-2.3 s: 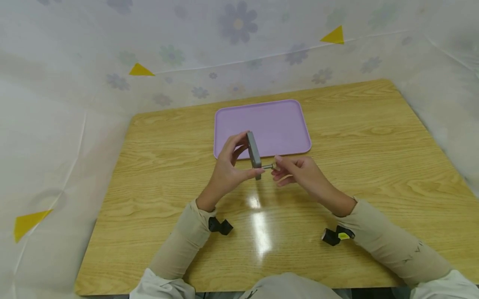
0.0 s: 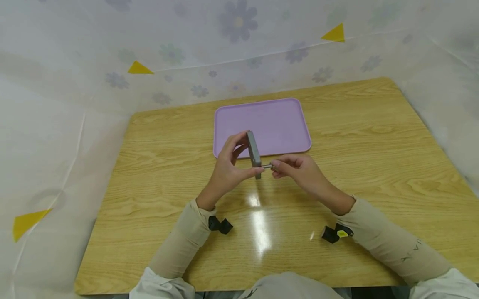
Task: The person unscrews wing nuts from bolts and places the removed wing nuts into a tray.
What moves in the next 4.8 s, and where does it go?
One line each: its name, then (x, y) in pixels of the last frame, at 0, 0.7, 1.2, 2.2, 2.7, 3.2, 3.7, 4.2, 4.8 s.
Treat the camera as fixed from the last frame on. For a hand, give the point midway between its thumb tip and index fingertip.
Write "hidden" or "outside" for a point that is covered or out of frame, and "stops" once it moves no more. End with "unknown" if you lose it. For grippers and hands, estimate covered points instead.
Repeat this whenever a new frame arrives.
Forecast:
brass wing nut: (273, 166) (275, 164) (275, 165) (276, 164) (276, 164) (277, 165) (276, 166) (276, 166) (285, 158)
right hand: (275, 164) (283, 167) (277, 164) (280, 161) (283, 168) (279, 166) (277, 164) (277, 164) (287, 157)

